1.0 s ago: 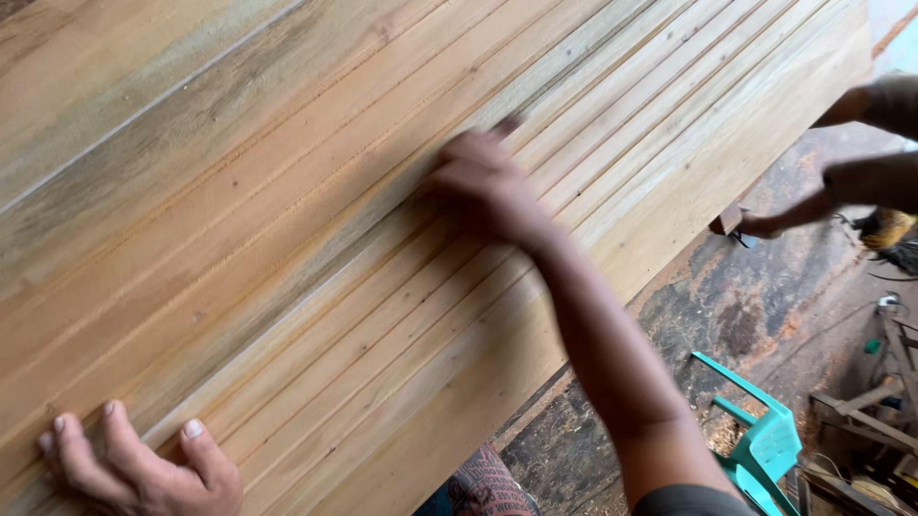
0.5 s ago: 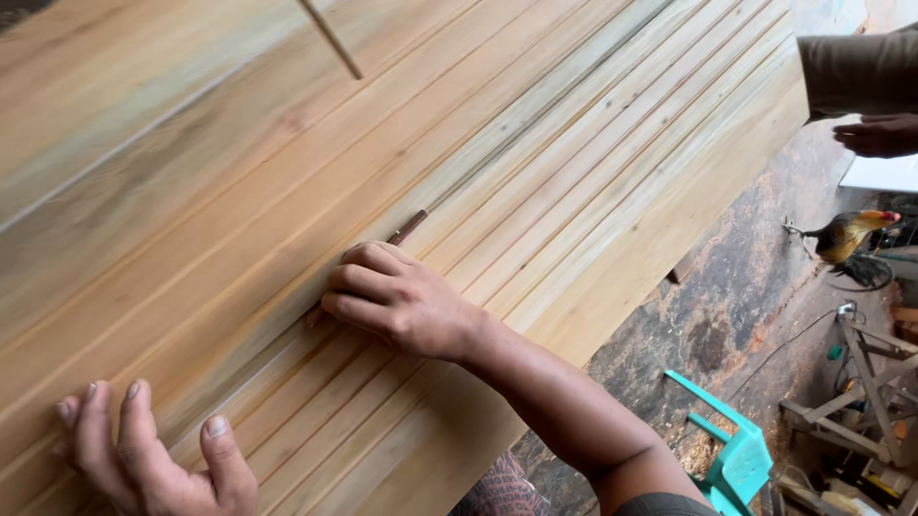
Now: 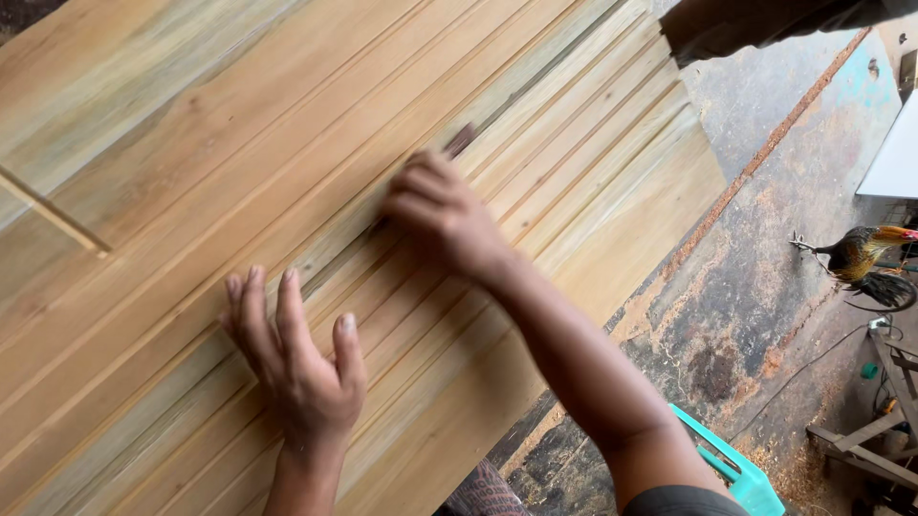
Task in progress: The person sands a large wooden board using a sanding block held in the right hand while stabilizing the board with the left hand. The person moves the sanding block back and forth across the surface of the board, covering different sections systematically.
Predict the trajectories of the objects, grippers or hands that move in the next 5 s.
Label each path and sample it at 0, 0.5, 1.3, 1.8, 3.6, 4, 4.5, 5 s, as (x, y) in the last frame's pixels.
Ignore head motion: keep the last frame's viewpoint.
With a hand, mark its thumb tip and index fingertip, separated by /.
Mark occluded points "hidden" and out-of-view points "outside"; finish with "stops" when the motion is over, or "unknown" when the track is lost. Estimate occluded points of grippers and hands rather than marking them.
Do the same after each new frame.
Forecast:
thin folded brown sandpaper strip: (427, 173) (607, 23) outside (657, 75) (366, 317) (553, 214) (597, 179) (356, 346)
left hand: (341, 321)/(285, 279) (351, 285)/(295, 248) (361, 277)/(306, 242) (454, 259)/(404, 219) (255, 470)/(204, 487) (265, 449)/(270, 450) (249, 478)/(209, 497) outside
right hand: (413, 205)/(398, 190) (581, 39)/(579, 34) outside (623, 94)/(617, 94) (377, 354)/(343, 345) (506, 243)/(507, 234) (549, 201)/(551, 197) (341, 349)/(327, 358)

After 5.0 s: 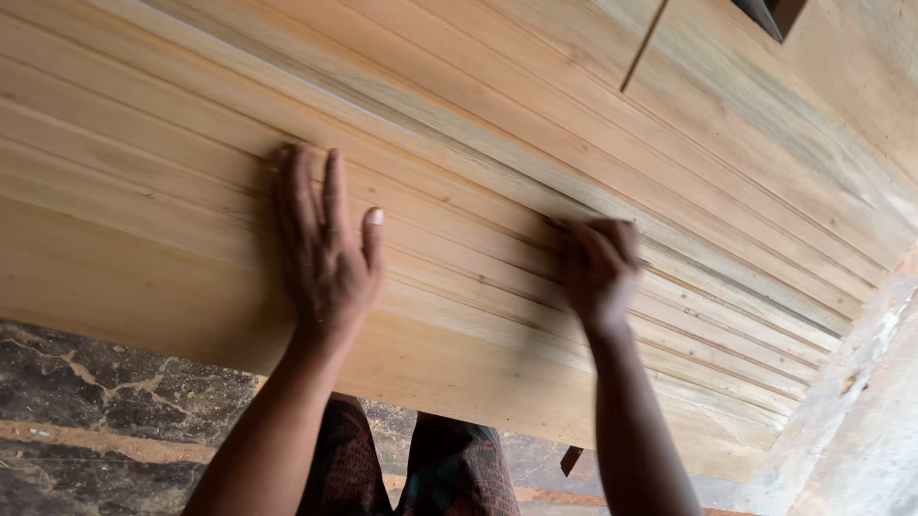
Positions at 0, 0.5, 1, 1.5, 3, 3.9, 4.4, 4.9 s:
thin folded brown sandpaper strip: (595, 241) (288, 125) (626, 259) (599, 268) (626, 261) (699, 290) (639, 256) (410, 143)
left hand: (374, 200)/(328, 143) (270, 254)/(215, 197) unknown
right hand: (573, 234)/(571, 225) (257, 144)/(233, 105) (618, 268)/(623, 264) (581, 260)/(584, 260) (582, 265)/(593, 235) (669, 274)/(677, 276) (608, 242)/(610, 237) (364, 149)/(362, 121)

